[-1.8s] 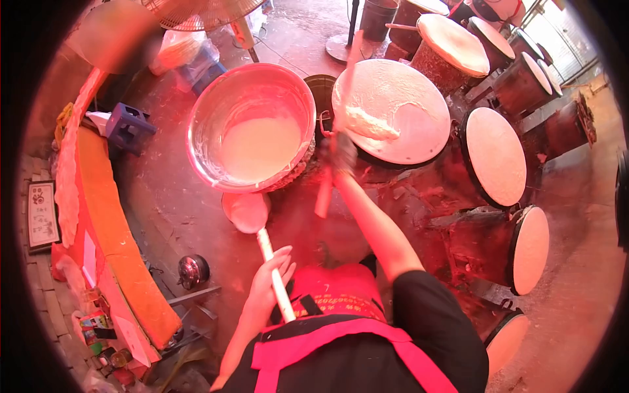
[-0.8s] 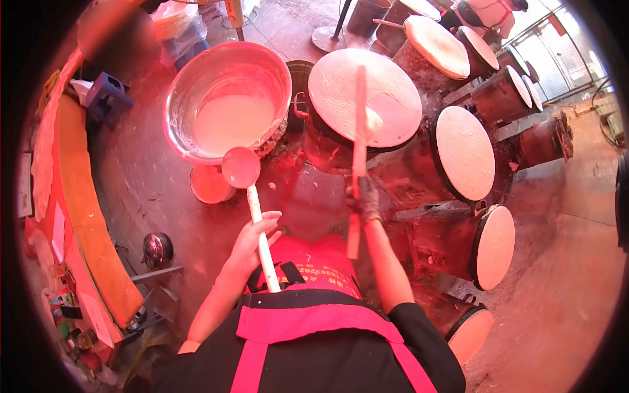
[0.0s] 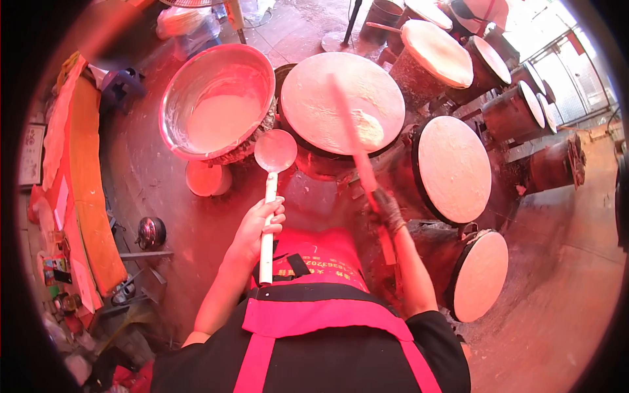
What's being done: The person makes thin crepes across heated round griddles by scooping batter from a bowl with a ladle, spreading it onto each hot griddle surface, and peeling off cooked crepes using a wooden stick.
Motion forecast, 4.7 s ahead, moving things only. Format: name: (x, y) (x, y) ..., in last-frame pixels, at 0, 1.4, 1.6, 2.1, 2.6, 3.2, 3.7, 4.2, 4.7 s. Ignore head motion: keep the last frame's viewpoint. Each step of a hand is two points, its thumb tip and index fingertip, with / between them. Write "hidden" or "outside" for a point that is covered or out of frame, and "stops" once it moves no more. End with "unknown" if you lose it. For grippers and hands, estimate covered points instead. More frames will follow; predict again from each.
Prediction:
ladle with pale handle: (271, 189) (268, 136) (297, 119) (260, 117) (275, 179) (452, 321) (473, 343) (428, 391) outside
long flat wooden stick: (363, 167) (340, 163) (356, 175) (339, 166) (299, 193) (471, 341) (450, 388) outside outside
thin round crepe: (466, 351) (466, 351) (466, 351) (466, 351) (466, 351) (466, 351) outside outside outside
left hand: (277, 201)/(280, 200) (272, 147)/(269, 151) (300, 131)/(296, 130) (264, 122)/(266, 127) (274, 191)/(269, 191) (447, 321)/(447, 326) (470, 343)/(466, 346) (427, 388)/(423, 392) outside
right hand: (374, 190)/(370, 188) (344, 190)/(352, 176) (345, 192)/(355, 182) (331, 184)/(342, 172) (301, 224)/(310, 216) (453, 349)/(453, 354) outside outside outside

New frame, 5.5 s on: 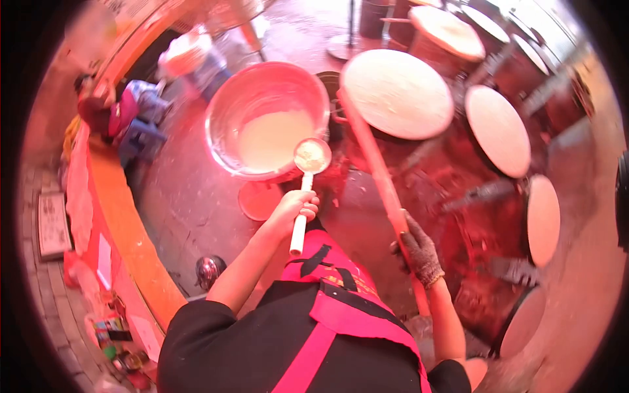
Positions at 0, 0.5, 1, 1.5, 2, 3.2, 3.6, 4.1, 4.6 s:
ladle with pale handle: (307, 184) (270, 115) (269, 112) (267, 134) (162, 48) (566, 332) (534, 357) (557, 328) (556, 282)
long flat wooden stick: (386, 192) (298, 111) (297, 119) (305, 141) (260, 64) (526, 358) (501, 371) (514, 343) (514, 333)
left hand: (312, 192)/(313, 193) (268, 124)/(267, 119) (264, 121)/(266, 113) (268, 142)/(271, 141) (169, 59)/(171, 58) (562, 334)/(560, 331) (530, 355)/(533, 352) (555, 331)/(551, 331) (549, 288)/(549, 284)
right hand: (404, 232)/(401, 221) (299, 112)/(300, 114) (295, 118)/(300, 122) (328, 160)/(321, 142) (333, 107)/(309, 82) (491, 378)/(500, 375) (497, 372)/(498, 371) (516, 339)/(514, 343) (516, 330)/(515, 337)

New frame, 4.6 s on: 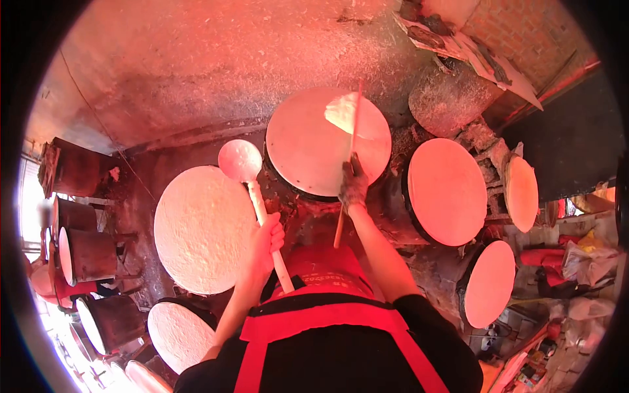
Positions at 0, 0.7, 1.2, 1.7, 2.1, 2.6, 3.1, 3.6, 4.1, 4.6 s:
ladle with pale handle: (257, 199) (249, 223) (271, 243) (291, 252) (318, 276) (312, 254) (247, 308) (247, 320) (271, 310) (324, 282)
long flat wooden stick: (351, 162) (336, 158) (354, 147) (370, 128) (369, 129) (386, 177) (293, 189) (318, 219) (344, 218) (380, 192)
left hand: (278, 215)/(272, 222) (273, 234)/(273, 239) (296, 245)/(296, 252) (318, 251)/(317, 246) (344, 272)/(341, 268) (335, 263)/(333, 256) (272, 322)/(271, 314) (270, 333)/(271, 324) (296, 325)/(299, 316) (346, 296)/(346, 287)
right hand: (346, 163)/(353, 152) (331, 162)/(336, 152) (359, 155)/(356, 147) (372, 132)/(366, 123) (373, 134)/(363, 130) (411, 189)/(401, 181) (295, 204)/(292, 202) (320, 224)/(319, 225) (351, 231)/(347, 236) (389, 207)/(383, 205)

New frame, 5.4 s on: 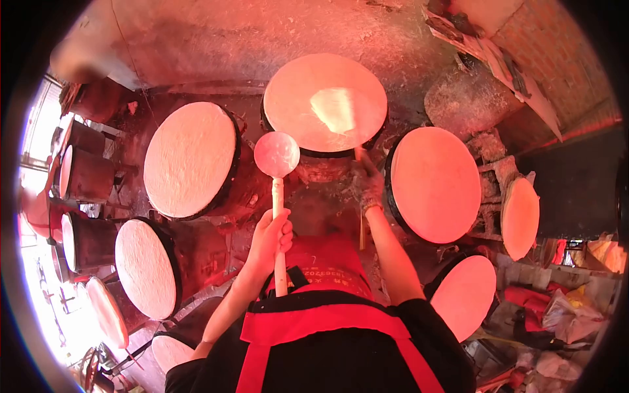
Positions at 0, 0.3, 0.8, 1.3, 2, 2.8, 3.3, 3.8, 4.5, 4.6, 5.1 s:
ladle with pale handle: (278, 196) (277, 197) (294, 144) (266, 159) (297, 245) (501, 215) (524, 219) (509, 218) (470, 165) (446, 163) (361, 195)
long flat wooden stick: (360, 162) (370, 144) (355, 166) (346, 169) (385, 142) (565, 251) (535, 256) (522, 270) (450, 228) (453, 231) (441, 214)
thin round crepe: (435, 185) (435, 185) (435, 185) (435, 185) (435, 185) (544, 199) (521, 220) stops
left hand: (286, 213)/(287, 214) (286, 213)/(285, 214) (302, 153)/(300, 157) (267, 165)/(269, 169) (290, 258)/(296, 258) (494, 218)/(502, 222) (522, 223)/(523, 226) (507, 223)/(506, 223) (456, 175)/(456, 174) (435, 176)/(432, 179) (367, 213)/(361, 219)
right hand: (356, 164)/(360, 155) (366, 139)/(369, 135) (354, 193)/(356, 181) (347, 188)/(352, 176) (394, 175)/(404, 171) (559, 244)/(555, 243) (526, 251)/(525, 253) (515, 267)/(510, 266) (441, 234)/(449, 231) (445, 243)/(448, 237) (440, 220)/(443, 214)

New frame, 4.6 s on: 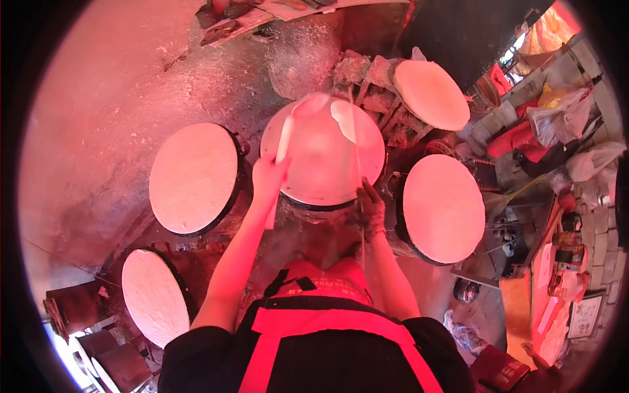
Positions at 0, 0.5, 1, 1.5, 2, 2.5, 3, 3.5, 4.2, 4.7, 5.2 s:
ladle with pale handle: (285, 140) (248, 230) (262, 263) (286, 282) (302, 289) (304, 278) (259, 294) (236, 333) (254, 321) (283, 305) (323, 284)
long flat wooden stick: (359, 175) (331, 175) (338, 172) (345, 165) (362, 158) (394, 168) (360, 198) (271, 196) (294, 220) (337, 225) (376, 190)
left hand: (286, 158)/(286, 163) (264, 238)/(264, 246) (280, 264)/(281, 263) (300, 276)/(304, 281) (323, 286)/(317, 280) (326, 282)/(322, 273) (275, 303)/(277, 295) (255, 344)/(256, 337) (274, 334)/(275, 325) (302, 314)/(303, 306) (344, 290)/(344, 284)
right hand: (359, 192)/(362, 182) (332, 181)/(336, 171) (341, 181)/(340, 170) (358, 175)/(351, 167) (387, 161)/(374, 159) (416, 178)/(406, 175) (372, 237)/(358, 243) (266, 202)/(264, 202) (296, 228)/(296, 230) (349, 237)/(344, 238) (386, 203)/(380, 198)

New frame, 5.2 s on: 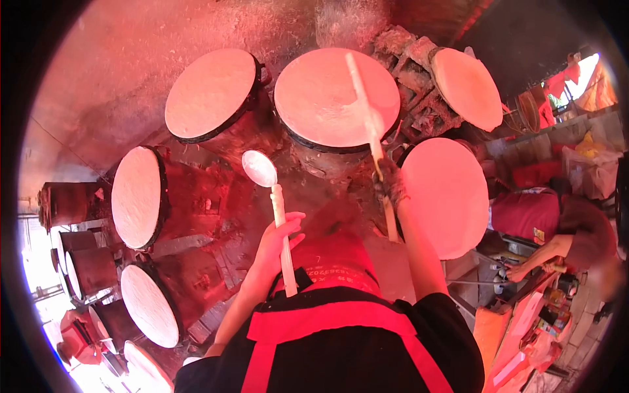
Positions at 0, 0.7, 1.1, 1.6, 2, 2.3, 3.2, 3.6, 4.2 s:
ladle with pale handle: (278, 206) (268, 182) (272, 182) (297, 126) (272, 114) (231, 157) (357, 237) (393, 209) (367, 91)
long flat wooden stick: (374, 144) (347, 144) (359, 151) (360, 165) (358, 170) (312, 168) (501, 204) (491, 222) (566, 147)
thin round crepe: (443, 197) (443, 197) (443, 197) (443, 197) (443, 197) (443, 197) (443, 197) (444, 200) (500, 142)
left hand: (296, 221)/(300, 216) (276, 198)/(276, 198) (277, 197)/(278, 197) (302, 137)/(299, 137) (275, 118)/(274, 121) (236, 164)/(232, 167) (351, 242)/(360, 239) (388, 215)/(397, 213) (366, 101)/(367, 105)
right hand: (380, 160)/(377, 155) (344, 150)/(352, 138) (356, 156)/(363, 146) (349, 194)/(358, 183) (356, 175)/(358, 164) (317, 207)/(323, 191) (494, 218)/(494, 219) (475, 236)/(473, 240) (550, 155)/(554, 161)

